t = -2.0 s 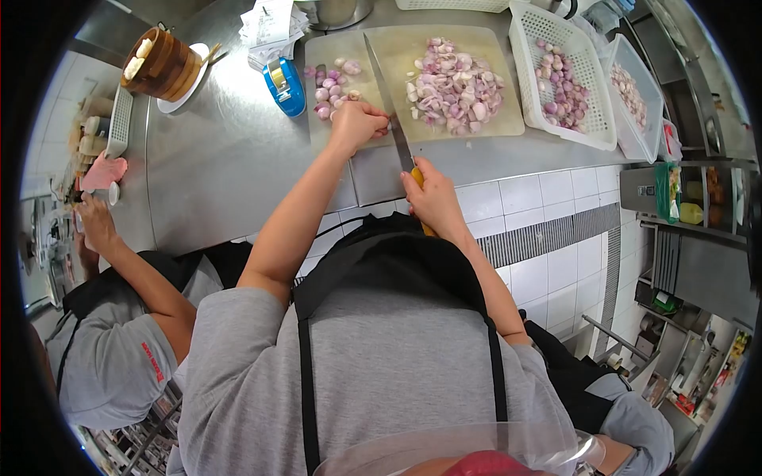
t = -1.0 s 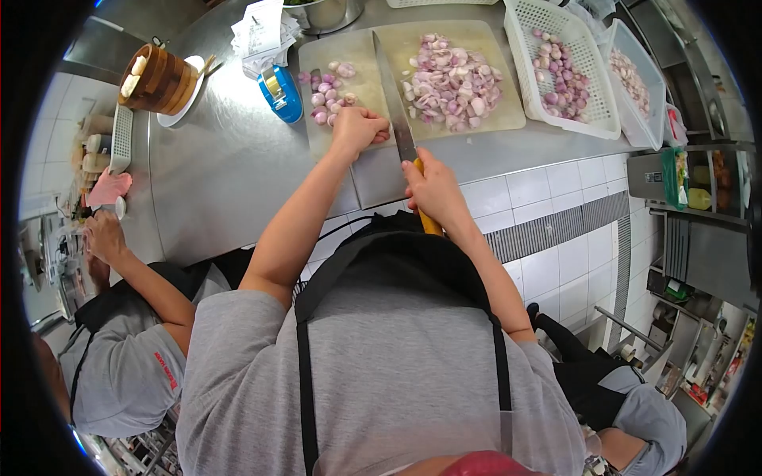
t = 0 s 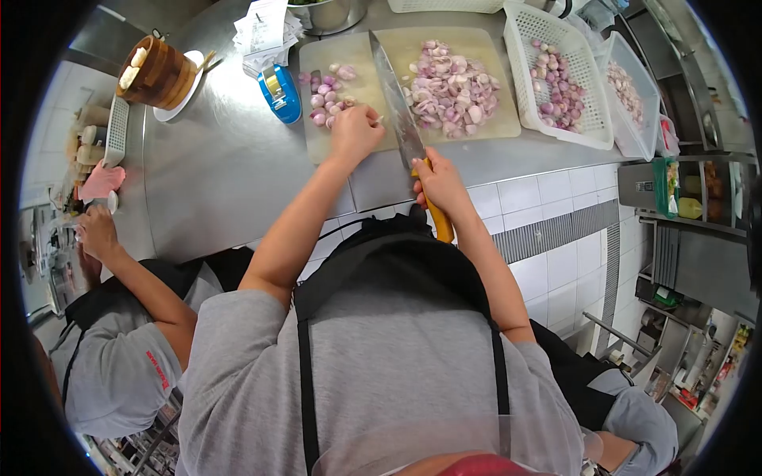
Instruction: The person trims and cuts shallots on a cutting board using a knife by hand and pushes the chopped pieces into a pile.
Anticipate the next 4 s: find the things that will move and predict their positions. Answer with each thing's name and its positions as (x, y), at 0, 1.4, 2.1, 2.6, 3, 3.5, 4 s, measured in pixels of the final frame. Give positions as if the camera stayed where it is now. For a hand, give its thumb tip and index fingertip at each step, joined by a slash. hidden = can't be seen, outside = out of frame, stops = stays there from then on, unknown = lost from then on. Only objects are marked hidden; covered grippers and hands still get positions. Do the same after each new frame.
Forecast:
large knife with yellow handle: (408, 137) (489, 97) (510, 106) (509, 107) (514, 113) stops
left hand: (377, 117)/(374, 112) (407, 87)/(403, 80) (409, 83)/(403, 74) (444, 76)/(436, 76) (468, 75)/(471, 69) (459, 54)/(459, 44) (405, 66)/(405, 61)
right hand: (414, 157)/(415, 151) (498, 132)/(493, 130) (512, 143)/(508, 137) (512, 145)/(508, 145) (515, 150)/(511, 149) stops

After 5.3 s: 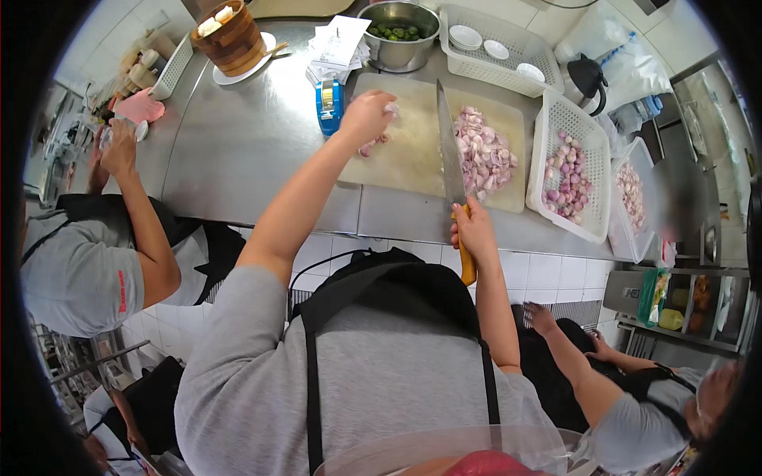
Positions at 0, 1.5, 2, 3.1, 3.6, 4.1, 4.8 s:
large knife with yellow handle: (454, 178) (440, 186) (438, 188) (428, 174) (430, 173) (439, 173) (431, 172)
peeled pale purple shallot: (391, 109) (405, 169) (421, 174) stops
left hand: (388, 110)/(390, 101) (408, 170)/(412, 159) (421, 170)/(418, 164) (422, 174)/(420, 170) (421, 174)/(420, 170) (426, 179)/(425, 160) (417, 170)/(415, 168)
right hand: (453, 203)/(457, 194) (450, 210)/(451, 198) (442, 204)/(449, 197) (434, 200)/(440, 193) (432, 192)/(442, 186) (439, 191)/(442, 186) (434, 195)/(443, 190)

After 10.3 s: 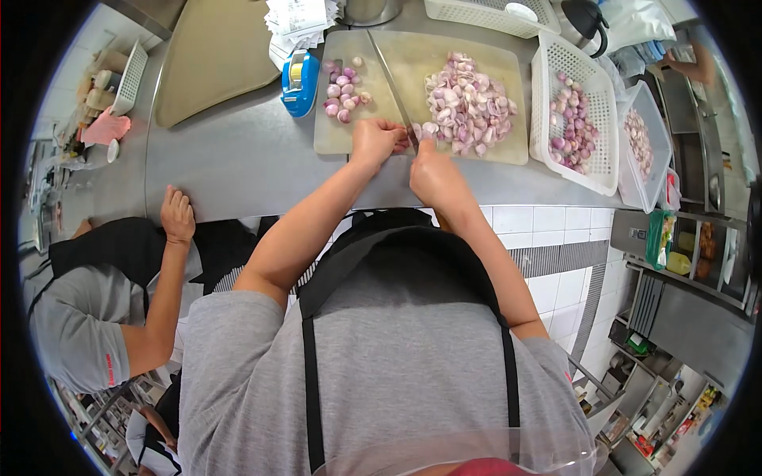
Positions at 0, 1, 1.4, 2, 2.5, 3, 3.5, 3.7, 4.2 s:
large knife with yellow handle: (410, 131) (479, 105) (478, 105) (434, 132) (423, 133) (424, 131) (416, 130) (414, 129) (424, 132)
small whitish shallot: (357, 61) (357, 61) (357, 61) (384, 94) (408, 126) stops
left hand: (405, 128)/(406, 128) (431, 114)/(436, 110) (430, 101)/(436, 97) (366, 61)/(368, 57) (406, 126)/(404, 119) (405, 123)/(402, 120) (404, 123)/(402, 120) (404, 124)/(402, 121) (410, 128)/(412, 119)
right hand: (422, 163)/(428, 146) (482, 130)/(487, 135) (481, 135)/(485, 139) (437, 158)/(442, 160) (434, 157)/(442, 150) (433, 157)/(436, 147) (431, 155)/(433, 143) (429, 158)/(431, 147) (428, 149)/(434, 149)

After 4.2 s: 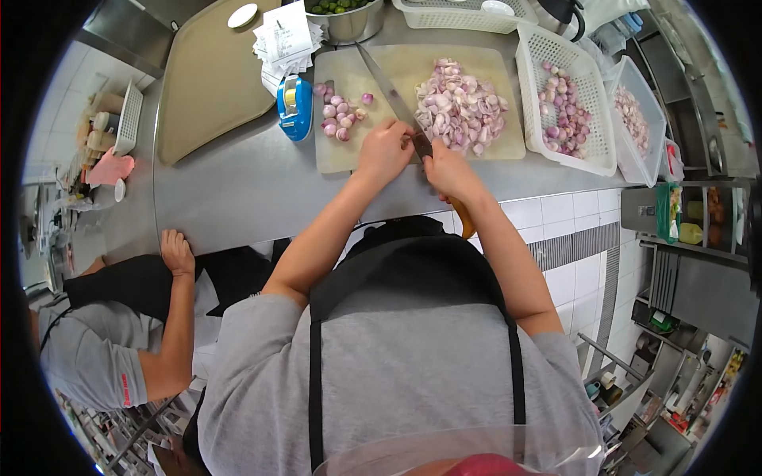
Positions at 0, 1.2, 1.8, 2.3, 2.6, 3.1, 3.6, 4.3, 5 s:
right hand: (426, 156)/(433, 155) (437, 165)/(442, 163) (434, 165)/(437, 158) (432, 166)/(435, 160) (432, 169)/(434, 161) (431, 169)/(432, 161) (429, 169)/(431, 160) stops

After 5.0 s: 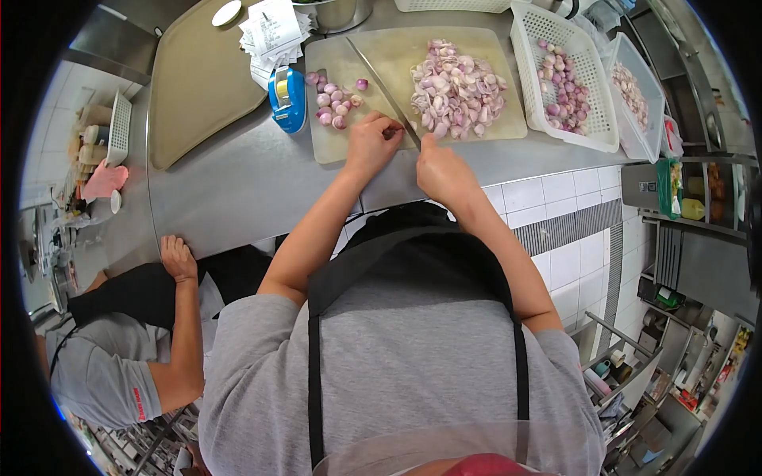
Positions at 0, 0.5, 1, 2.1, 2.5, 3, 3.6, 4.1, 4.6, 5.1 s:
small deep purple shallot: (361, 84) (361, 84) (363, 80) (408, 127) (405, 127) (407, 127) (399, 128) (409, 125) stops
left hand: (401, 128)/(398, 124) (401, 126)/(401, 122) (364, 78)/(360, 69) (405, 131)/(404, 127) (403, 131)/(403, 127) (405, 131)/(403, 128) (406, 129)/(399, 121) (406, 130)/(400, 123) (404, 132)/(399, 125) (398, 131)/(396, 130)

